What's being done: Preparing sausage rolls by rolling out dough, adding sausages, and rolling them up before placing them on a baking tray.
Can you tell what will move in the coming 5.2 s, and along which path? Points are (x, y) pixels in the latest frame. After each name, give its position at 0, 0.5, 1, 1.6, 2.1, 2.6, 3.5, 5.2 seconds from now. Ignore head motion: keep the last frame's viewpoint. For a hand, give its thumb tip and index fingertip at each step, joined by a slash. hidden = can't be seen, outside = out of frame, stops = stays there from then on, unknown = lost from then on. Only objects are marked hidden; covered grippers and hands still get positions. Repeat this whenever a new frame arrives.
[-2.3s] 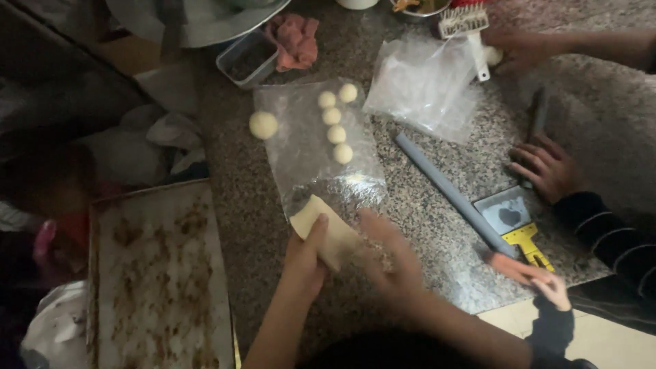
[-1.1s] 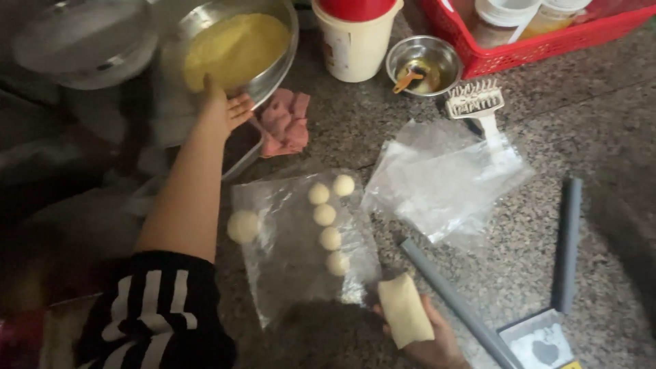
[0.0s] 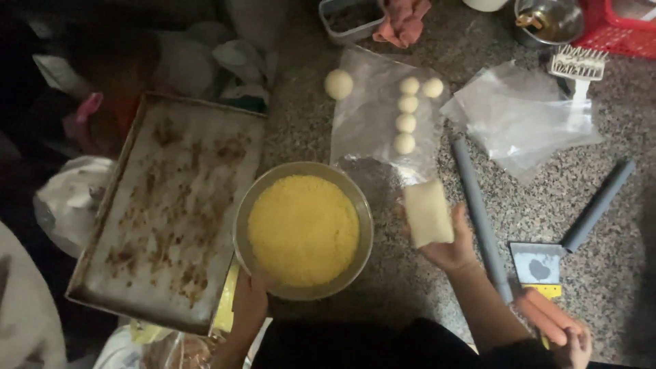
rectangular folded dough roll: (427, 213) (305, 180) (293, 185) (297, 196) (308, 222) (311, 240) (172, 244) (149, 244)
metal bowl of yellow crumbs: (303, 231) (296, 223) (303, 218) (310, 221) (313, 224) (313, 224) (332, 220) (331, 219)
left hand: (259, 270)/(256, 253) (258, 222)/(237, 212) (263, 221)/(246, 209) (261, 219)/(248, 209) (289, 222)/(299, 218) (289, 224)/(313, 222) (200, 248)/(210, 233) (163, 266)/(164, 270)
right hand: (462, 204)/(413, 189) (323, 198)/(322, 166) (309, 210)/(301, 188) (319, 214)/(310, 191) (313, 238)/(332, 194) (311, 265)/(323, 214) (381, 257)/(377, 253) (389, 252)/(398, 238)

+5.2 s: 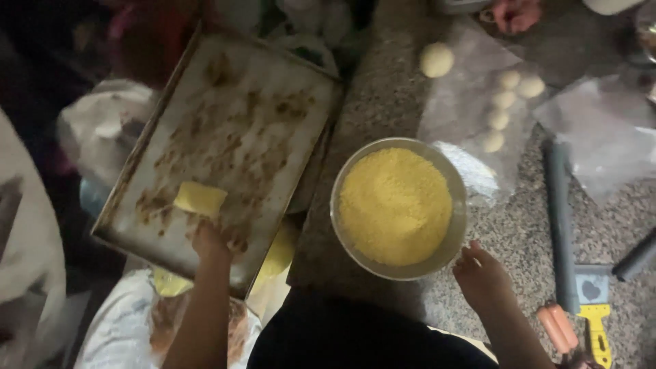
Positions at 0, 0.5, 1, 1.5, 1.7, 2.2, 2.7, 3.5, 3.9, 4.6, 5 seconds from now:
metal bowl of yellow crumbs: (398, 208) (392, 213) (403, 211) (550, 215) (553, 213) (468, 147) (417, 59) stops
large piece of dough: (436, 59) (436, 59) (436, 59) (431, 68) (435, 77) (315, 144) (339, 164) (389, 205) (463, 253) (464, 251) (451, 252)
left hand: (206, 224)/(204, 227) (316, 186)/(320, 178) (404, 67)/(406, 69) (437, 52)/(433, 52) (448, 74)/(437, 63) (335, 131)/(303, 119) unknown
right hand: (463, 255)/(469, 241) (450, 254)/(447, 246) (478, 244)/(470, 227) (582, 272)/(581, 264) (586, 270)/(579, 267) (511, 199)/(510, 201) (448, 107)/(442, 114) (518, 293)/(511, 282) (559, 302)/(554, 291) (604, 283)/(605, 280) (583, 268)/(589, 260)

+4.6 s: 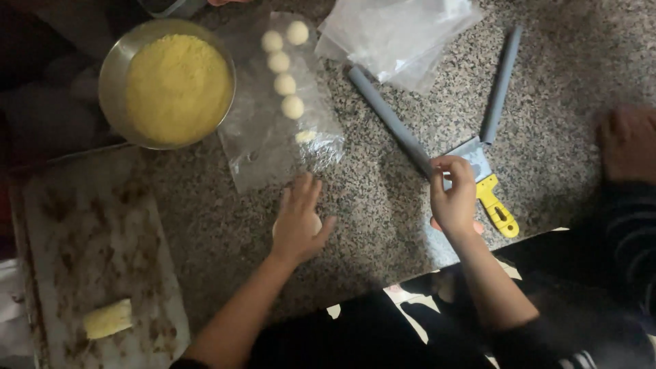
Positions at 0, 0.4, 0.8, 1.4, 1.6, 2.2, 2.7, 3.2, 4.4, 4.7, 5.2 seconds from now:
large piece of dough: (300, 227) (300, 231) (300, 228) (311, 245) (308, 236) (313, 239) (301, 243) (294, 243) (312, 237) (303, 236) (303, 236)
long gray rolling pin: (395, 126) (395, 126) (395, 126) (395, 126) (395, 126) (395, 126) (395, 126) (408, 137) (328, 188) (302, 226) (289, 231)
left hand: (332, 218)/(319, 182) (309, 231)/(286, 199) (314, 245)/(286, 208) (311, 244)/(298, 235) (305, 219)/(291, 212) (334, 242)/(306, 229) (345, 246)/(329, 206) (356, 242)/(349, 201) (316, 238)/(301, 205) (237, 262)/(217, 257) (256, 221)/(231, 197)
right hand: (436, 169)/(433, 168) (413, 167)/(412, 157) (303, 233)/(301, 200) (307, 256)/(300, 228) (310, 255)/(307, 222) (380, 211)/(378, 199) (405, 177)/(403, 172) (413, 170)/(424, 147) (365, 222)/(365, 199) (337, 235)/(327, 214) (307, 220)/(307, 192)

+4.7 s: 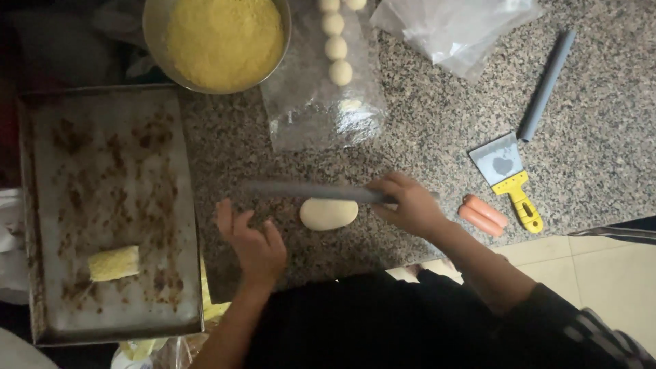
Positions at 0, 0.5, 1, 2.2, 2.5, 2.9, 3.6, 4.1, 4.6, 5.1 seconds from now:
long gray rolling pin: (338, 193) (324, 196) (327, 185) (323, 174) (321, 159) (322, 168) (323, 162) (324, 166) (327, 189) (329, 227)
left hand: (272, 218)/(255, 209) (293, 181)/(270, 154) (301, 177)/(274, 138) (294, 158)/(269, 123) (291, 135)/(262, 100) (290, 159)/(267, 122) (288, 147)/(261, 112) (279, 152)/(261, 125) (287, 195)/(270, 169) (277, 219)/(266, 190)
right hand: (374, 206)/(367, 184) (343, 188)/(347, 160) (351, 174)/(345, 141) (336, 153)/(347, 116) (338, 125)/(347, 94) (340, 148)/(350, 116) (341, 137)/(355, 105) (346, 146)/(352, 113) (361, 192)/(358, 171) (365, 230)/(359, 210)

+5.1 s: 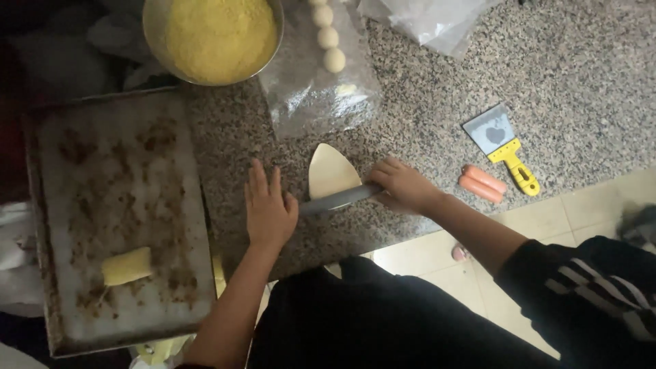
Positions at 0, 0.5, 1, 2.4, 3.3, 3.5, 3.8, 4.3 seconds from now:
long gray rolling pin: (338, 199) (338, 198) (346, 222) (345, 236) (324, 189) (321, 189) (315, 192) (300, 192)
left hand: (288, 195)/(275, 169) (295, 186)/(270, 162) (307, 234)/(291, 204) (305, 231)/(286, 200) (322, 230)/(296, 226) (331, 226)/(298, 227) (329, 216)/(290, 222) (314, 211)/(264, 226)
right hand: (373, 199)/(365, 180) (366, 148)/(377, 143) (382, 208)/(378, 181) (373, 215)/(378, 180) (333, 154)/(316, 149) (321, 160)/(309, 155) (287, 160)/(291, 157) (267, 162)/(252, 152)

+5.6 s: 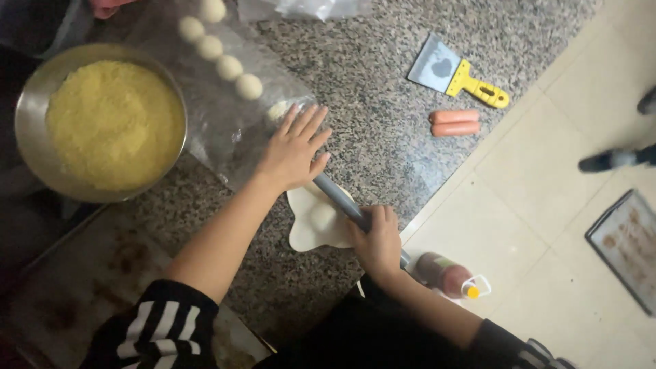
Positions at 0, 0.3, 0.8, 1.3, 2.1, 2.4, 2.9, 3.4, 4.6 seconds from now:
large piece of dough: (321, 217) (321, 217) (321, 217) (321, 217) (328, 204) (332, 207) (328, 200) stops
long gray rolling pin: (342, 201) (349, 188) (354, 162) (365, 159) (355, 69) (353, 55) (351, 60) stops
clear plastic cover sheet: (231, 97) (231, 97) (231, 97) (231, 97) (231, 97) (231, 97) (230, 92) (222, 79) (222, 74)
left hand: (329, 155)/(328, 133) (335, 151)/(343, 118) (351, 129)/(364, 87) (364, 99)/(369, 55) (353, 172)/(320, 148) (337, 170)/(307, 152) (275, 141)/(272, 140) (228, 93)/(229, 99) (287, 109)/(262, 98)
right hand: (347, 225)/(364, 215) (352, 217)/(367, 199) (368, 189)/(393, 157) (388, 169)/(414, 141) (382, 124)/(379, 91) (364, 84)/(363, 53) (341, 131)/(335, 126) (283, 116)/(276, 88) (279, 58)/(284, 55)

